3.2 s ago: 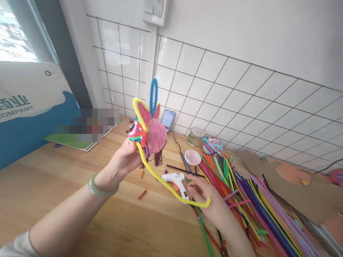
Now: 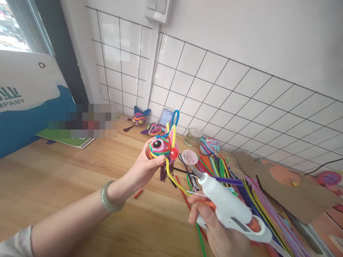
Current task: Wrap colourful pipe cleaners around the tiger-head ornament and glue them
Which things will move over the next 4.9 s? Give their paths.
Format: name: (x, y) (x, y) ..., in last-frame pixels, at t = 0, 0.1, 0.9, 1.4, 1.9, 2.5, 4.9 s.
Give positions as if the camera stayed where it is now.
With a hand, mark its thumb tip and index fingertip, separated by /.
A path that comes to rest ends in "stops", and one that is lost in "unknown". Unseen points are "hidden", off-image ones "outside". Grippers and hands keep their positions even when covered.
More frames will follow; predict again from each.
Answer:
white hot glue gun: (228, 206) (218, 202) (199, 201) (197, 201) (198, 202) (198, 203) (202, 202)
yellow pipe cleaner: (173, 178) (171, 178) (170, 172) (171, 172) (171, 173) (171, 173) (171, 178)
right hand: (198, 203)/(189, 205) (194, 202)/(191, 206) (184, 202)/(187, 195) (185, 201)/(185, 192) (184, 201)/(185, 194) (183, 201)/(185, 193) (187, 201)/(187, 197)

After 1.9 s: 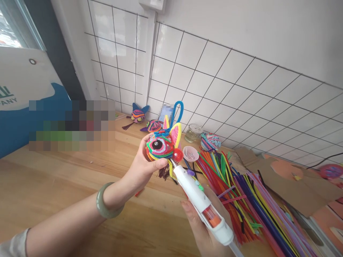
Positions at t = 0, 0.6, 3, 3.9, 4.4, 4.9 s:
colourful tiger-head ornament: (162, 148) (161, 147) (163, 148) (160, 146) (156, 141) (154, 138)
white hot glue gun: (199, 201) (200, 201) (204, 201) (207, 199) (225, 195) (156, 212)
left hand: (168, 160)/(156, 135) (169, 159)/(157, 135) (168, 157)/(166, 140) (165, 154)/(164, 139) (160, 145)/(157, 134) (161, 144)/(151, 130)
right hand: (185, 199)/(186, 192) (184, 200)/(185, 191) (188, 200)/(189, 195) (190, 200)/(191, 193) (216, 211)/(205, 208) (159, 218)/(156, 217)

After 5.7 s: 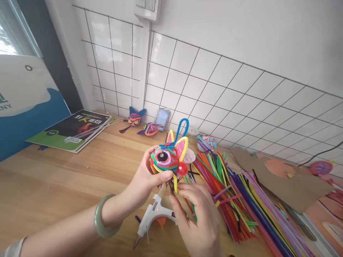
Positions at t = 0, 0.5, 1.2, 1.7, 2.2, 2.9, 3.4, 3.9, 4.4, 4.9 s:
colourful tiger-head ornament: (167, 161) (168, 163) (169, 164) (169, 165) (173, 164) (172, 164) (172, 165) (173, 165) (173, 169) (172, 169)
yellow pipe cleaner: (176, 184) (178, 179) (178, 181) hidden hidden hidden hidden hidden (181, 210) (182, 211)
left hand: (172, 172)/(162, 149) (175, 174)/(164, 150) (175, 178)/(166, 153) (176, 178)/(166, 153) (170, 168)/(170, 153) (176, 174)/(170, 155) (177, 173)/(168, 155) (176, 173)/(169, 154) (175, 169)/(175, 163) (174, 168)/(178, 165)
right hand: (176, 192)/(178, 194) (180, 192)/(178, 184) (183, 192)/(177, 178) (183, 192)/(177, 180) (185, 188)/(181, 179) (185, 188)/(182, 178) (185, 187)/(182, 179) (183, 187)/(181, 179) (184, 184)/(180, 175) (183, 182)/(178, 172)

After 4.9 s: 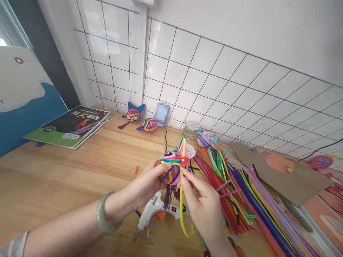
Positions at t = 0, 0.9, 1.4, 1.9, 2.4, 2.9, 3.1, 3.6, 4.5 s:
colourful tiger-head ornament: (171, 165) (168, 161) (167, 160) (167, 160) (164, 160) (167, 159) (170, 157) (175, 157) (174, 158)
yellow pipe cleaner: (181, 207) hidden hidden hidden (172, 181) (174, 195) (175, 191) (175, 188) (175, 188)
left hand: (174, 164)/(178, 161) (177, 167)/(175, 159) (176, 169)/(167, 152) (176, 169)/(168, 152) (176, 169)/(161, 149) (177, 172)/(163, 147) (178, 176)/(165, 145) (179, 180)/(165, 140) (177, 170)/(165, 147)
right hand: (183, 178)/(177, 168) (182, 184)/(176, 173) (180, 186)/(172, 171) (181, 186)/(172, 175) (179, 187)/(170, 176) (180, 183)/(175, 172) (183, 180)/(179, 171) (189, 176)/(188, 167) (187, 177)/(184, 169)

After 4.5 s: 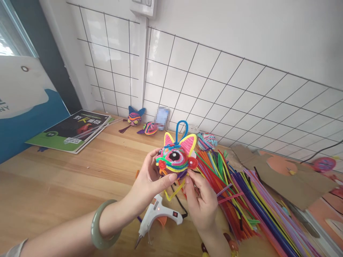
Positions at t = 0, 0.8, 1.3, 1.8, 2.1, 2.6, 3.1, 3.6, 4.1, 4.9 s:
left hand: (177, 174)/(166, 151) (179, 179)/(164, 151) (181, 183)/(168, 151) (178, 179)/(167, 150) (179, 179)/(168, 150) (179, 180)/(169, 149) (179, 182)/(169, 149) (172, 167)/(169, 151) (169, 163)/(168, 149) (166, 163)/(167, 151)
right hand: (188, 181)/(185, 172) (187, 182)/(184, 174) (193, 175)/(191, 168) (192, 176)/(191, 168) (192, 176)/(191, 168) (192, 174)/(191, 169) (191, 174)/(192, 169) (191, 175)/(190, 169) (190, 176)/(189, 168) (190, 179)/(189, 171)

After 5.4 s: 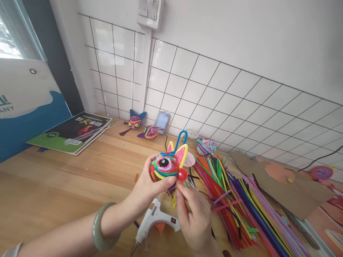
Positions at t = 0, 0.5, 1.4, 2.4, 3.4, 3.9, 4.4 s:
colourful tiger-head ornament: (166, 167) (158, 159) (144, 143) (157, 158) (159, 159) (160, 161) (161, 163)
yellow pipe cleaner: (174, 198) (169, 187) (158, 169) (173, 171) (175, 172) stops
red-handled scissors: hidden hidden (203, 189) (175, 203) (177, 198) (178, 194) (179, 196)
left hand: (176, 177)/(164, 157) (165, 161)/(159, 153) (150, 143)/(148, 137) (164, 158)/(156, 152) (167, 163)/(156, 153) (165, 161)/(162, 158) (166, 162)/(165, 159)
right hand: (180, 193)/(174, 182) (183, 189)/(182, 174) (203, 192)/(201, 180) (170, 201)/(172, 185) (176, 197)/(176, 182) (182, 192)/(177, 176) (182, 193)/(180, 175)

